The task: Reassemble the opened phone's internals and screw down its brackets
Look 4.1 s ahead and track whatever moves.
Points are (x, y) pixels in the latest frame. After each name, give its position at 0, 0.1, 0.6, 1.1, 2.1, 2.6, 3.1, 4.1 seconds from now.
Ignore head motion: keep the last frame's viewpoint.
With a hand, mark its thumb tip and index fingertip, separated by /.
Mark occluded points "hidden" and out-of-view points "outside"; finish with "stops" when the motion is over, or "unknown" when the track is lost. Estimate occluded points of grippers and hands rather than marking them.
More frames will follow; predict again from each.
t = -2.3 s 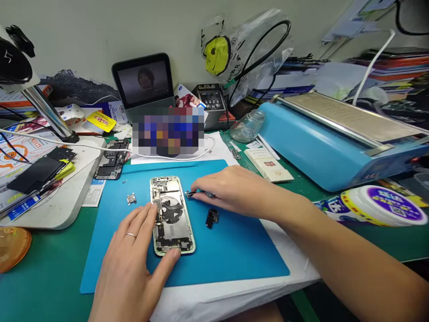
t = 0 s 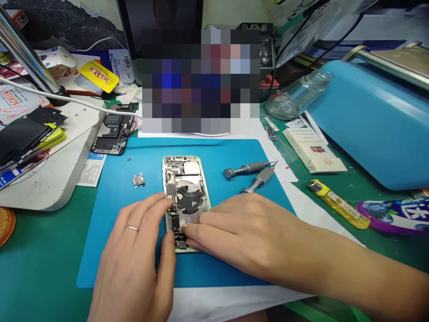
opened white phone chassis: (186, 203) (187, 203) (186, 203) (186, 203) (187, 203) (189, 202) (196, 208) (189, 221)
left hand: (167, 227)/(174, 200) (166, 227)/(175, 201) (166, 229)/(175, 199) (167, 230)/(175, 201) (166, 229)/(175, 201) (167, 229)/(175, 199) (191, 235)/(173, 184) (178, 252)/(188, 195)
right hand: (200, 228)/(200, 241) (201, 227)/(202, 242) (205, 221)/(203, 232) (199, 229)/(192, 232) (190, 251)/(183, 231) (202, 212)/(191, 195) (219, 161)/(214, 165) (227, 157)/(220, 156)

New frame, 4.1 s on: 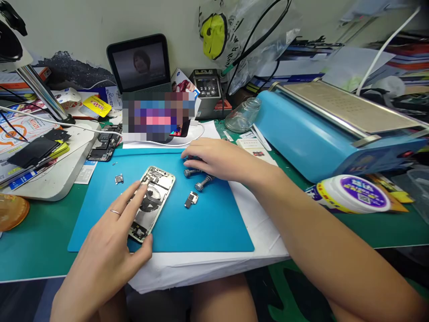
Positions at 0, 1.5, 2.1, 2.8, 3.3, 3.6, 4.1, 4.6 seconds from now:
slim dark gray precision screwdriver: (198, 159) hidden (206, 165) stops
left hand: (143, 227)/(147, 185) (147, 225)/(109, 171) (147, 233)/(126, 194) (124, 218)/(129, 200) (124, 218)/(128, 199) (124, 221)/(129, 200) stops
right hand: (185, 162)/(184, 162) (164, 195)/(153, 178) (167, 219)/(149, 181) (161, 228)/(146, 187) (144, 245)/(145, 224) (138, 261)/(140, 230) (135, 247)/(135, 226) (133, 240)/(135, 222)

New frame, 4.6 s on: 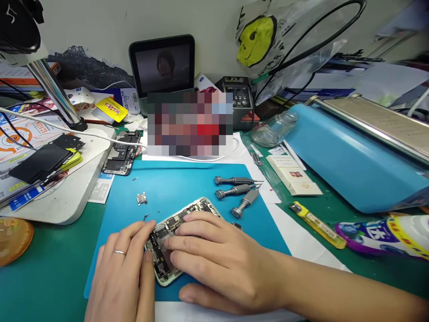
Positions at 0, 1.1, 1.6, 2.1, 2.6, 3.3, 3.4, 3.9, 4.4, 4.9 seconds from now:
left hand: (147, 253)/(156, 223) (147, 254)/(156, 220) (149, 236)/(153, 226) (150, 246)/(155, 230) (151, 246)/(157, 230) (154, 248)/(159, 230) (154, 249)/(159, 229) (152, 249)/(156, 231) stops
right hand: (180, 298)/(173, 263) (207, 273)/(186, 253) (185, 260)/(175, 247) (181, 266)/(168, 248) (180, 268)/(166, 249) (181, 262)/(170, 252) (182, 259)/(169, 251) (180, 252)/(170, 252) (181, 260)/(168, 253) (179, 261)/(168, 253)

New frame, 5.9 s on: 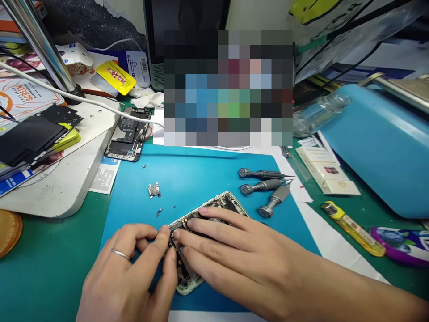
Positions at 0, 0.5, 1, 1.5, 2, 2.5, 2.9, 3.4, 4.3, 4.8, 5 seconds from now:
right hand: (210, 271)/(187, 258) (201, 269)/(185, 257) (199, 272)/(184, 253) (199, 270)/(187, 255) (211, 275)/(184, 256) (213, 273)/(184, 255) (211, 272)/(184, 255) (209, 275)/(181, 256) (206, 268)/(186, 256) (205, 268)/(187, 253) (200, 267)/(186, 256)

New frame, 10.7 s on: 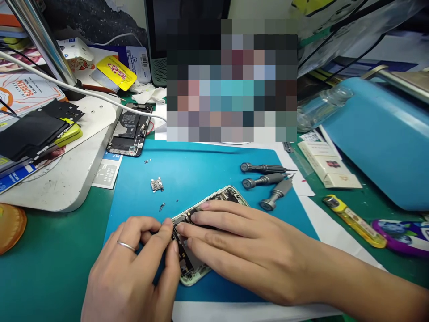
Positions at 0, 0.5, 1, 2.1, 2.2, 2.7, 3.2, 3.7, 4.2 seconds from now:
opened white phone chassis: (208, 233) (205, 239) (209, 217) (216, 222) (215, 221) (211, 218) (208, 218) (208, 224) (209, 224)
left hand: (166, 242)/(172, 228) (161, 239)/(169, 209) (168, 242)/(180, 221) (177, 258)/(190, 229) (199, 274)/(189, 222) (202, 257)/(183, 214) (191, 253)/(176, 203) (186, 259)/(177, 206) (184, 259)/(177, 208)
right hand: (213, 254)/(192, 246) (227, 302)/(192, 217) (228, 229)/(210, 186) (246, 282)/(213, 213) outside/(213, 241) (239, 321)/(214, 245) (218, 311)/(205, 246) (214, 303)/(198, 242) (209, 308)/(194, 243)

